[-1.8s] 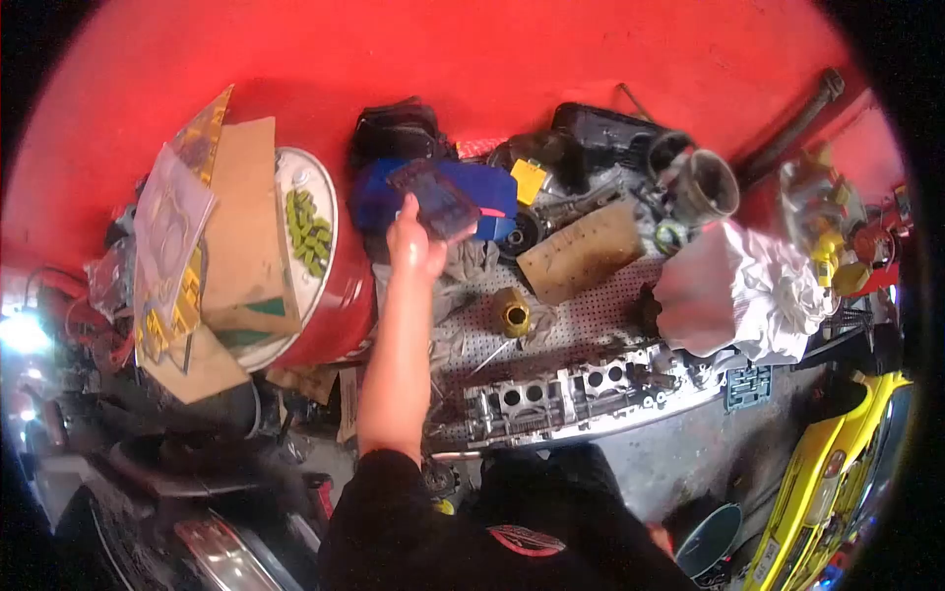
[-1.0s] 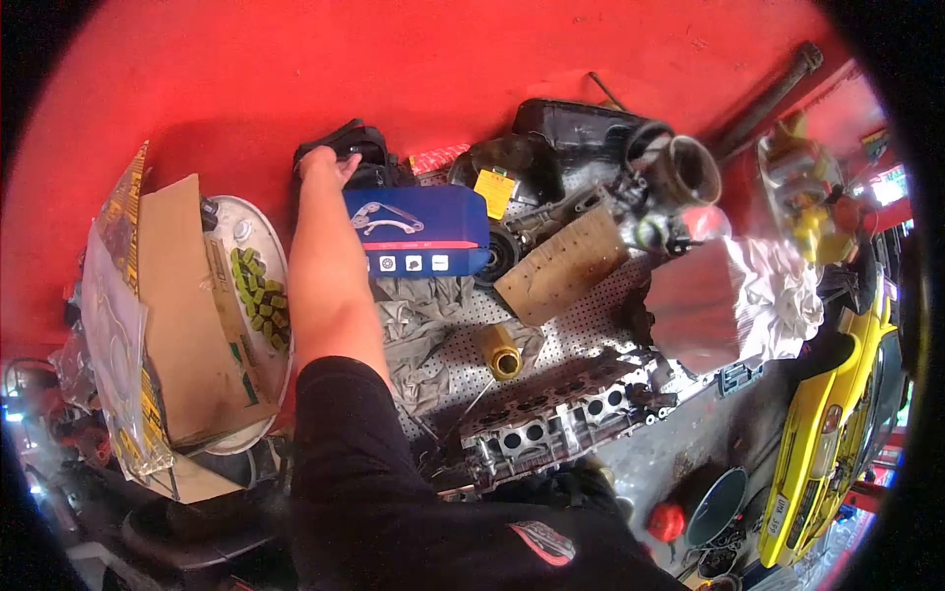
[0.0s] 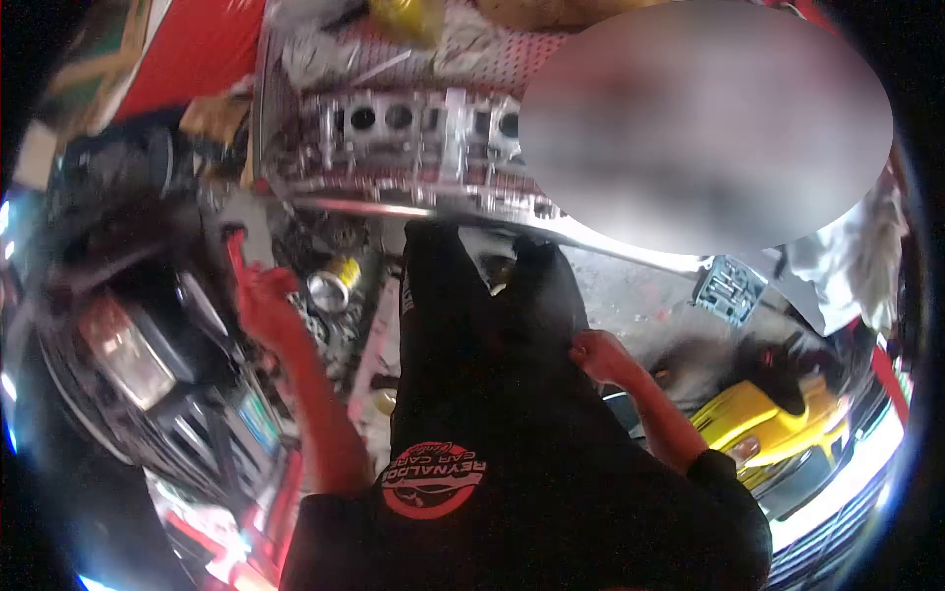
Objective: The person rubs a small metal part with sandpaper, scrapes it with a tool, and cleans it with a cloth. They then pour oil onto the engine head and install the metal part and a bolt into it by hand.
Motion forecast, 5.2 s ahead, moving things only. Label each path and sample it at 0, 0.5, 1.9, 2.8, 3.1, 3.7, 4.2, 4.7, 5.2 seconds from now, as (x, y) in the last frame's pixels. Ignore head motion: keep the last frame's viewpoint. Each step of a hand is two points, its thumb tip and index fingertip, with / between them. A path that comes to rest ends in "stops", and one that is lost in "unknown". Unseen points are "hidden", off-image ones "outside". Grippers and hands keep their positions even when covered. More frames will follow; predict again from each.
left hand: (255, 276)/(261, 263) (428, 315)/(421, 316) (443, 271)/(440, 269) (407, 294)/(407, 289) (402, 289)/(399, 283) (401, 279)/(394, 273) (415, 278)/(394, 272) (431, 277)/(416, 273) (458, 265)/(450, 261)
right hand: (573, 353)/(582, 351) (544, 312)/(546, 304) (511, 251)/(512, 236) (609, 245)/(619, 235) (626, 266)/(641, 248) (610, 247)/(620, 233) (514, 242)/(531, 228) (501, 220)/(504, 193) (496, 227)/(497, 200)

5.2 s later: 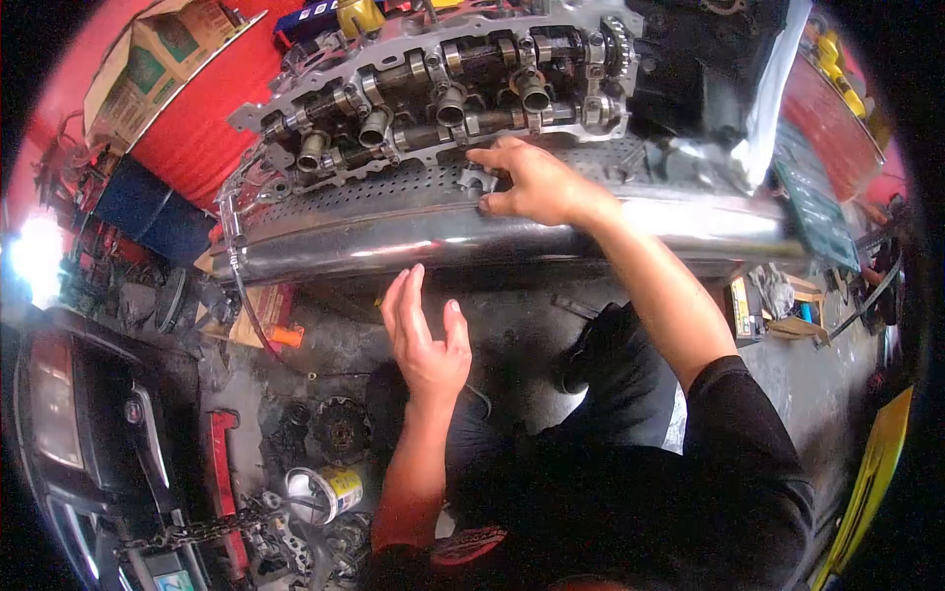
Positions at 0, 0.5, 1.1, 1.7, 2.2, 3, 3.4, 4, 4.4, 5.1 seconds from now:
small metal camshaft bearing cap: (477, 180) (474, 282) (577, 332) (583, 332) (608, 327) (578, 332) (576, 334) (578, 311) (679, 174) (658, 169)
folded gray sandpaper piece: hidden (656, 164) (656, 164) (591, 272) (530, 356) (529, 317) (531, 317) (519, 316) (477, 351) (483, 355)
left hand: (444, 304)/(419, 271) (448, 278)/(448, 247) (588, 326)/(584, 316) (697, 165)/(685, 156) (541, 356)/(536, 351) (542, 320)/(543, 306) (546, 320)/(548, 308) (535, 319)/(533, 305) (485, 350)/(484, 345) (491, 355)/(488, 351)
right hand: (489, 205)/(473, 154) (492, 321)/(478, 250) (602, 309)/(582, 316) (610, 311)/(585, 310) (630, 298)/(606, 310) (572, 337)/(584, 310) (571, 336)/(583, 312) (585, 313)/(597, 291) (707, 163)/(674, 159) (647, 154)/(656, 155)

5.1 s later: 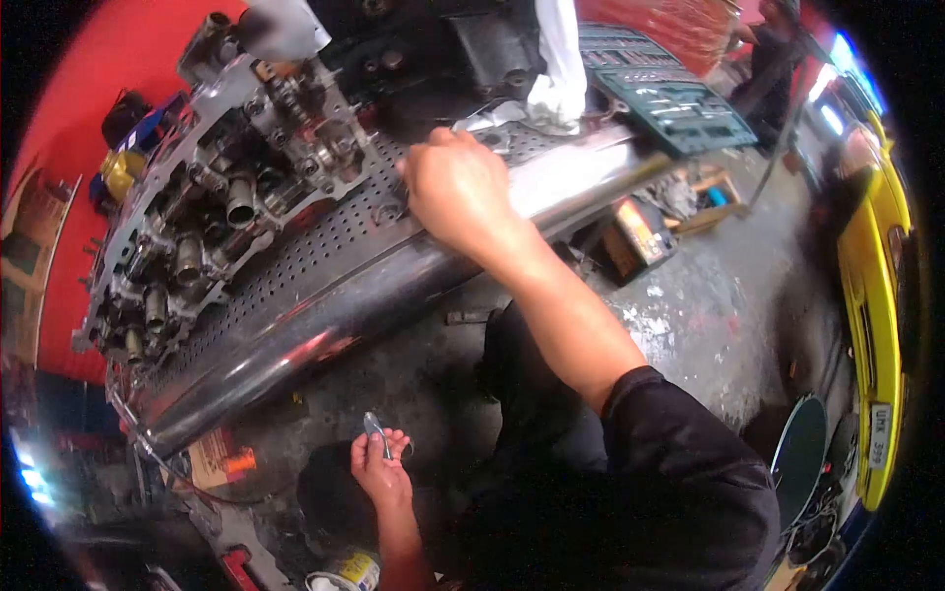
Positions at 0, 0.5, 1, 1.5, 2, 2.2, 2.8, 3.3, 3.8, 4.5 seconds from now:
small metal camshaft bearing cap: (498, 140) (501, 143) (420, 275) (418, 382) (405, 387) (406, 380) (439, 382) (433, 375) (431, 376) (457, 378)
folded gray sandpaper piece: (375, 431) (381, 428) (402, 406) (402, 380) (390, 392) (395, 390) (362, 436) (401, 386) (415, 387) (447, 381)
left hand: (375, 435)/(372, 431) (377, 431)/(378, 428) (396, 418)/(394, 403) (402, 401)/(389, 376) (390, 409)/(380, 385) (398, 408)/(378, 394) (376, 449)/(354, 435) (412, 401)/(411, 381) (429, 393)/(426, 374) (450, 397)/(452, 383)
right hand: (402, 174)/(420, 165) (486, 164)/(496, 127) (448, 285)/(429, 250) (425, 399)/(392, 359) (412, 416)/(382, 369) (410, 409)/(391, 362) (440, 355)/(414, 381) (435, 347)/(409, 374) (438, 348)/(406, 374) (469, 338)/(440, 373)

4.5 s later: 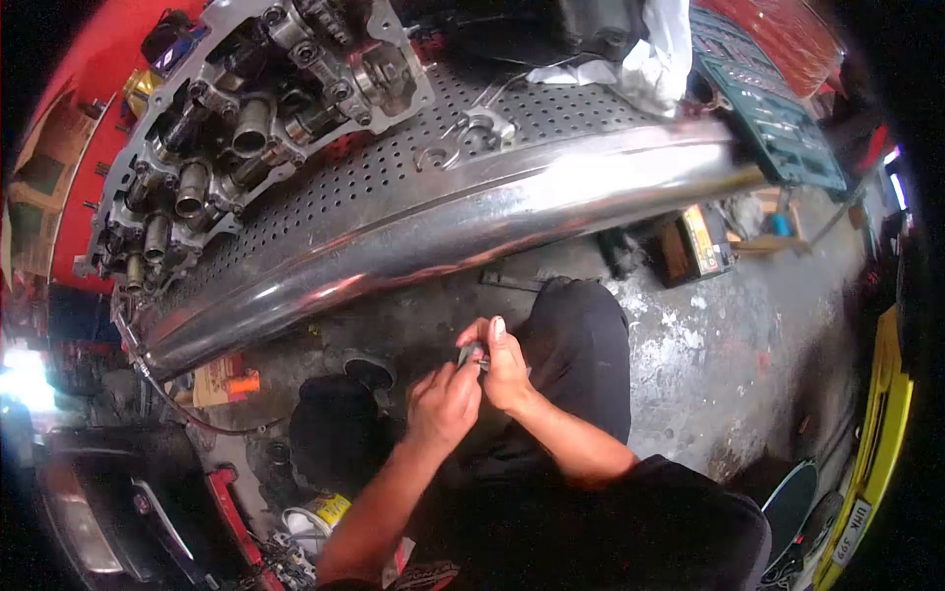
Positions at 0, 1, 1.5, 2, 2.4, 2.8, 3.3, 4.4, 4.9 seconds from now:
small metal camshaft bearing cap: (478, 358) (446, 360) (411, 347) (429, 352) (450, 357) (473, 328) hidden (478, 340) (407, 362)
folded gray sandpaper piece: (467, 356) (436, 359) (403, 345) (421, 357) (439, 357) (407, 375) (414, 376) (464, 336) (397, 361)
left hand: (465, 377)/(471, 363) (438, 381)/(444, 358) (420, 375)/(427, 344) (436, 376)/(447, 365) (455, 384)/(465, 357) (413, 390)/(411, 359) (424, 394)/(420, 367) (473, 360)/(477, 325) (373, 360)/(399, 331)
right hand: (501, 319)/(461, 347) (459, 325)/(436, 351) (414, 306)/(400, 331) (431, 315)/(418, 339) (459, 314)/(430, 344) (473, 328)/(484, 313) (500, 135)/(547, 128) (495, 292)/(455, 317) (372, 378)/(403, 344)

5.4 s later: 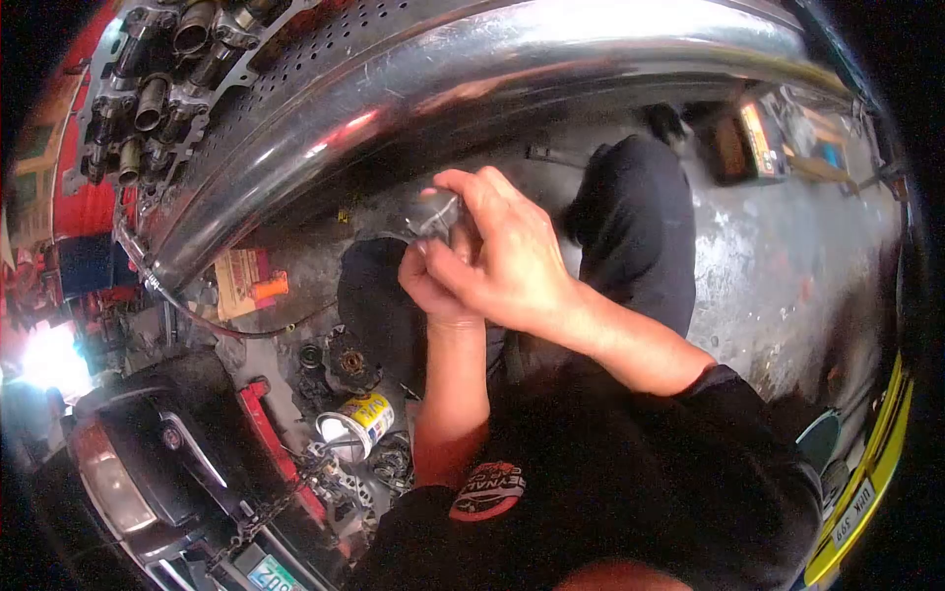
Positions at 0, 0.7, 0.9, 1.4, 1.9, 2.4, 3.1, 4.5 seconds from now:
small metal camshaft bearing cap: (434, 216) (440, 206) (442, 198) (547, 183) (555, 172) (553, 169) (549, 179) (508, 231)
folded gray sandpaper piece: (419, 220) (427, 203) (433, 202) (526, 198) (532, 171) (532, 171) (529, 177) (455, 156)
left hand: (414, 248)/(438, 203) (421, 227)/(441, 186) (436, 225)/(457, 188) (546, 239)/(542, 186) (519, 207)/(547, 148) (534, 204)/(549, 164) (535, 193)/(549, 150) (466, 176)/(449, 178)
right hand: (439, 248)/(450, 186) (446, 228)/(458, 177) (437, 224)/(463, 178) (569, 139)/(508, 175) (572, 134)/(519, 163) (585, 137)/(530, 156) (575, 141)/(520, 169) (522, 192)/(477, 181)

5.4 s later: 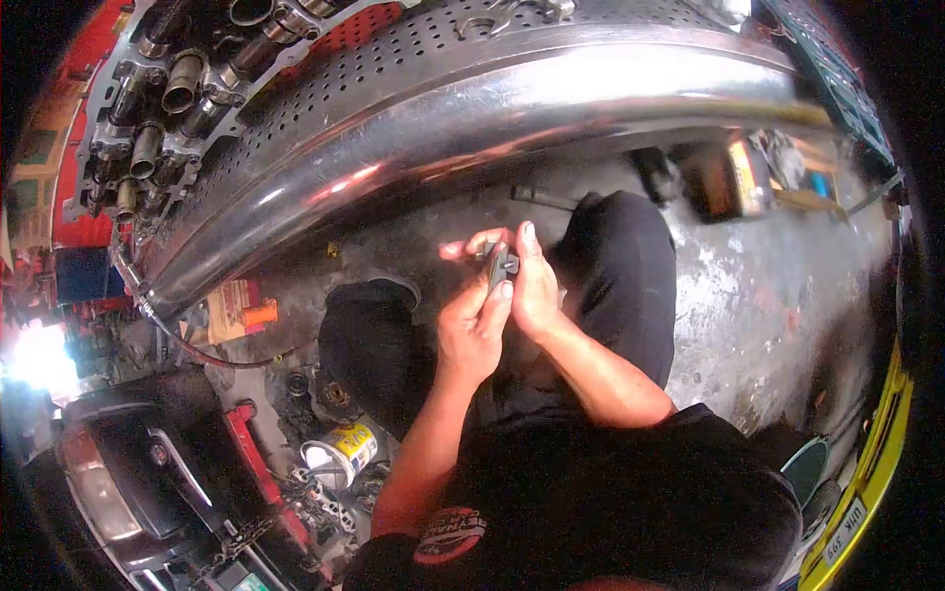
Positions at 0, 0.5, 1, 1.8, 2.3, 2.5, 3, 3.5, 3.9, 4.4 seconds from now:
folded gray sandpaper piece: (495, 266) (499, 256) (499, 267) (501, 263) (484, 250) (484, 251) (486, 240) (482, 250) (482, 254) (481, 245)
left hand: (505, 288)/(505, 260) (510, 280)/(516, 259) (512, 285)/(516, 277) (510, 278)/(523, 280) (497, 277)/(498, 258) (498, 275)/(497, 255) (499, 283)/(498, 251) (491, 280)/(489, 245) (493, 291)/(494, 246) (489, 287)/(488, 240)
right hand: (532, 224)/(475, 250) (537, 225)/(489, 254) (535, 223)/(485, 256) (534, 226)/(493, 257) (517, 227)/(482, 263) (517, 220)/(480, 254) (522, 214)/(482, 248) (519, 208)/(478, 240) (518, 215)/(472, 236) (514, 218)/(481, 243)

